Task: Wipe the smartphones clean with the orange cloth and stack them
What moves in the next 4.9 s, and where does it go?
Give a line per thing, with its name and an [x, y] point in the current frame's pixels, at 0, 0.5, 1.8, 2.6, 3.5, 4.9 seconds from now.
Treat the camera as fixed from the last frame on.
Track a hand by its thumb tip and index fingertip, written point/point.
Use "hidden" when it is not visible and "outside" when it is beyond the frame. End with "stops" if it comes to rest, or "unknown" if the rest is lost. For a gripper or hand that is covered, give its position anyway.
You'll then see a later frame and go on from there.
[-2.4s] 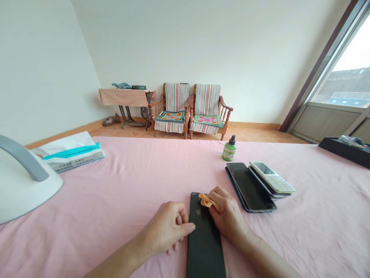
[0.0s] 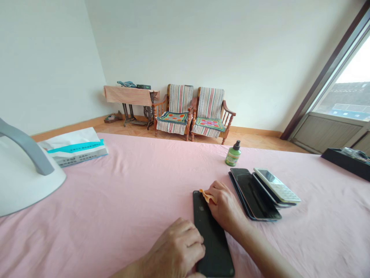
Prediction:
orange cloth: [206, 197] [197, 199] [205, 196] [199, 197] [198, 195] [200, 207]
right hand: [210, 199]/[202, 204] [206, 199]/[197, 205] [214, 199]/[206, 204] [210, 199]/[200, 204] [206, 196]/[197, 200] [208, 208]/[201, 217]

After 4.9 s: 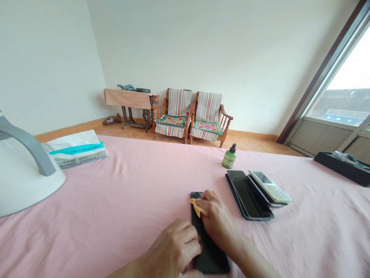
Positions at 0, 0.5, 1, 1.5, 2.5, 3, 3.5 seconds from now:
orange cloth: [198, 207] [197, 200] [199, 207] [196, 203] [199, 208] [204, 213] [204, 198]
right hand: [205, 208]/[199, 216] [204, 202]/[197, 209] [205, 206]/[195, 210] [206, 206]/[193, 210] [208, 210]/[194, 216] [211, 211]/[198, 217] [215, 204]/[203, 209]

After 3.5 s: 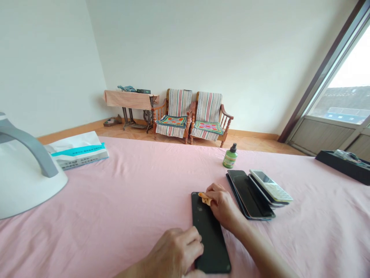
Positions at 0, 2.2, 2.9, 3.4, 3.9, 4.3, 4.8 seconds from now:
dark smartphone: [209, 231] hidden [205, 212] stops
orange cloth: [205, 198] [209, 223] [215, 232] [213, 242] [216, 247] [206, 254] [212, 251]
right hand: [216, 205]/[204, 209] [217, 226]/[201, 218] [224, 236]/[207, 229] [220, 243]/[203, 243] [220, 246]/[205, 251] [211, 251]/[200, 258] [220, 252]/[203, 254]

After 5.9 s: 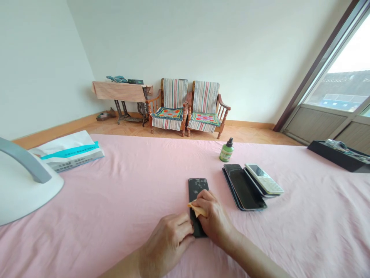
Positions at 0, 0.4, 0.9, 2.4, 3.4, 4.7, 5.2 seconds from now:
orange cloth: [198, 209] [196, 202] [195, 188] [203, 189] [206, 186] [204, 244] [222, 227]
left hand: [191, 234]/[194, 239] [190, 236]/[194, 240] [190, 235]/[192, 240] [190, 235]/[193, 238] [191, 236]/[194, 237] [179, 226]/[195, 232] [196, 242]/[200, 231]
right hand: [201, 204]/[192, 207] [199, 197]/[190, 198] [197, 193]/[190, 193] [208, 193]/[201, 194] [207, 187]/[203, 189] [212, 244]/[197, 249] [211, 221]/[216, 231]

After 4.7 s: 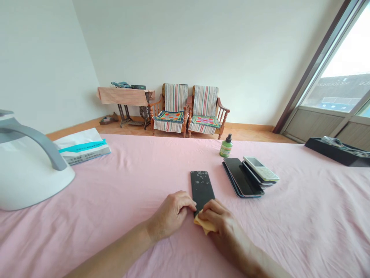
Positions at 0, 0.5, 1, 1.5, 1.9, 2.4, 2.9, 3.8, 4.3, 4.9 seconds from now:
dark smartphone: [203, 195] [203, 195] [203, 192] [187, 185] [193, 186] [193, 186] [192, 186] [190, 187] [194, 190] [194, 191]
orange cloth: [206, 225] [222, 208] [223, 200] [203, 200] [195, 198] [199, 188] [199, 180] [207, 168] [199, 184] [196, 184]
left hand: [183, 209]/[198, 214] [198, 223]/[202, 213] [197, 221]/[204, 208] [192, 203]/[184, 210] [187, 203]/[185, 213] [186, 203]/[183, 214] [185, 203]/[183, 214] [184, 195]/[180, 203] [192, 205]/[184, 184] [193, 207]/[189, 186]
right hand: [213, 226]/[199, 229] [212, 202]/[217, 211] [212, 190]/[214, 196] [193, 190]/[198, 198] [195, 197]/[187, 199] [201, 184]/[192, 184] [200, 178]/[193, 181] [205, 167]/[203, 170] [202, 185]/[194, 185] [201, 185]/[191, 183]

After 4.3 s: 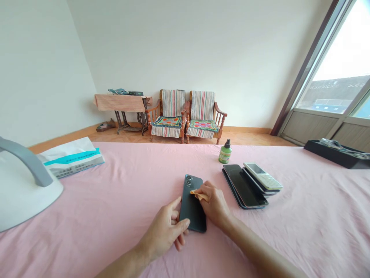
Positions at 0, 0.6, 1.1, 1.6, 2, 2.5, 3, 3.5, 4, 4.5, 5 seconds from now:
orange cloth: [199, 195] [196, 196] [196, 181] [194, 182] [195, 187] [189, 179] [201, 226] [186, 237] [211, 227] [202, 192] [199, 180]
left hand: [192, 221]/[182, 196] [193, 224]/[187, 198] [192, 224]/[188, 199] [193, 223]/[189, 200] [191, 225]/[189, 201] [189, 225]/[189, 202] [195, 222]/[189, 201] [191, 212]/[179, 221] [185, 221]/[180, 219] [189, 236]/[186, 220] [189, 237]/[187, 221]
right hand: [201, 196]/[193, 197] [201, 196]/[190, 195] [198, 185]/[190, 184] [198, 184]/[191, 187] [198, 188]/[190, 190] [193, 180]/[185, 183] [202, 226]/[189, 226] [197, 238]/[182, 241] [214, 229]/[207, 235] [205, 194]/[201, 199] [203, 181]/[199, 186]

